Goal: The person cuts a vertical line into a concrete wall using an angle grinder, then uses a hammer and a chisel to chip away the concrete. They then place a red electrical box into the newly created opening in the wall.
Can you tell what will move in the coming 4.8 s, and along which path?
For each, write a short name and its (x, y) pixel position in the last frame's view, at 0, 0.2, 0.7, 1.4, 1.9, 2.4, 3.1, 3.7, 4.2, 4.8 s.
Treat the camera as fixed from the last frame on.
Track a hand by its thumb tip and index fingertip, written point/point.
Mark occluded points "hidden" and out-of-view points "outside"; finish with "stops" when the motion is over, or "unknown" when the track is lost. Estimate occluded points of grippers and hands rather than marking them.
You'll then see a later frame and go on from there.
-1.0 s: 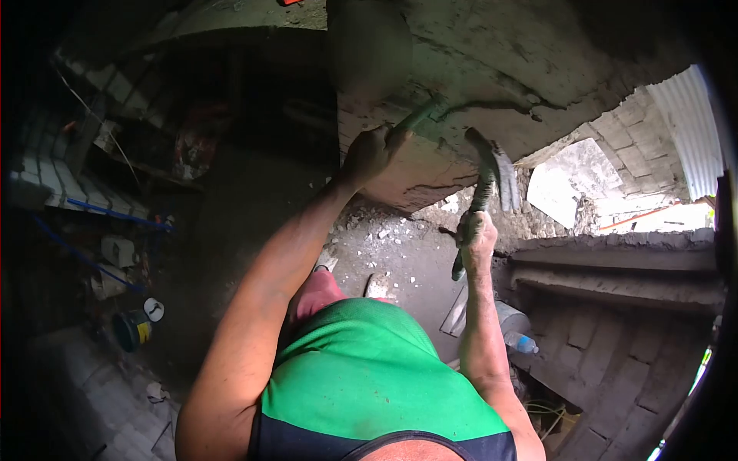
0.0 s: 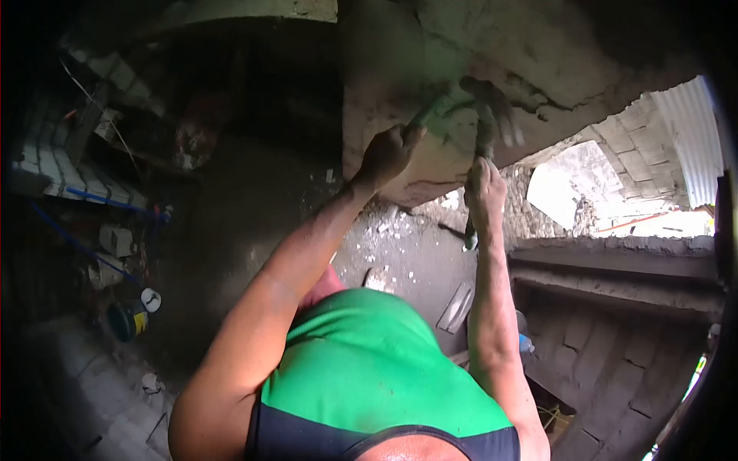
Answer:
claw hammer with wrapped handle: (484, 144) (521, 172) (485, 206) (475, 201) (425, 275) (403, 323) (410, 312) (440, 318) (439, 323) (442, 314)
green-handled chisel: (420, 118) (396, 144) (423, 137) (401, 177) (287, 48) outside stops
red electrical box: outside outside outside outside outside outside outside (412, 102) (415, 90) (412, 89)
left hand: (421, 131)/(408, 141) (395, 155)/(378, 156) (418, 151)/(404, 154) (397, 187)/(388, 201) (274, 65)/(275, 57) outside outside (405, 97)/(398, 96) (395, 76)/(398, 87) (409, 88)/(403, 88)
right hand: (477, 161)/(474, 172) (512, 189)/(492, 200) (487, 222)/(468, 237) (467, 215)/(468, 221) (424, 282)/(435, 292) (396, 325)/(402, 343) (406, 316)/(409, 331) (437, 330)/(439, 339) (439, 340)/(437, 343) (439, 324)/(441, 334)

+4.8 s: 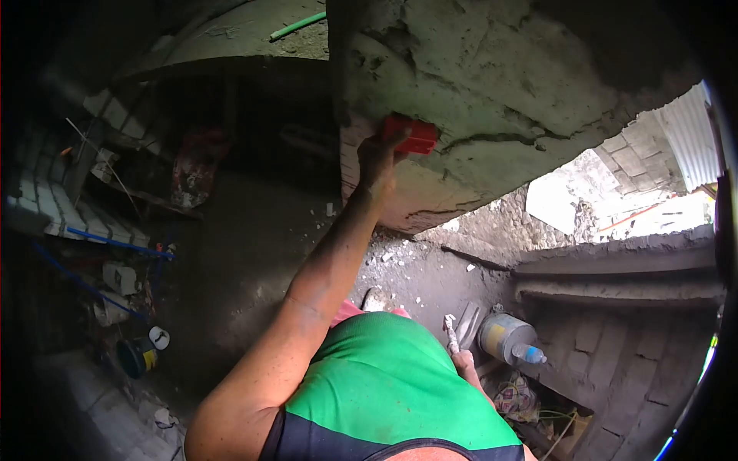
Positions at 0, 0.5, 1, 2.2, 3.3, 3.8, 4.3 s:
claw hammer with wrapped handle: (453, 340) (448, 351) (449, 338) (441, 344) (340, 263) (279, 69) (302, 17)
red electrical box: (411, 135) (409, 136) (411, 136) (340, 225) (209, 92) (269, 2) outside
left hand: (406, 131)/(400, 129) (405, 129)/(401, 128) (406, 128)/(401, 126) (320, 205)/(339, 217) (197, 84)/(213, 88) outside/(273, 1) (246, 3)/outside
right hand: (451, 350)/(454, 359) (445, 357)/(450, 368) (445, 344)/(451, 356) (440, 355)/(441, 362) (335, 270)/(350, 286) (268, 84)/(282, 76) (292, 33)/(308, 23)

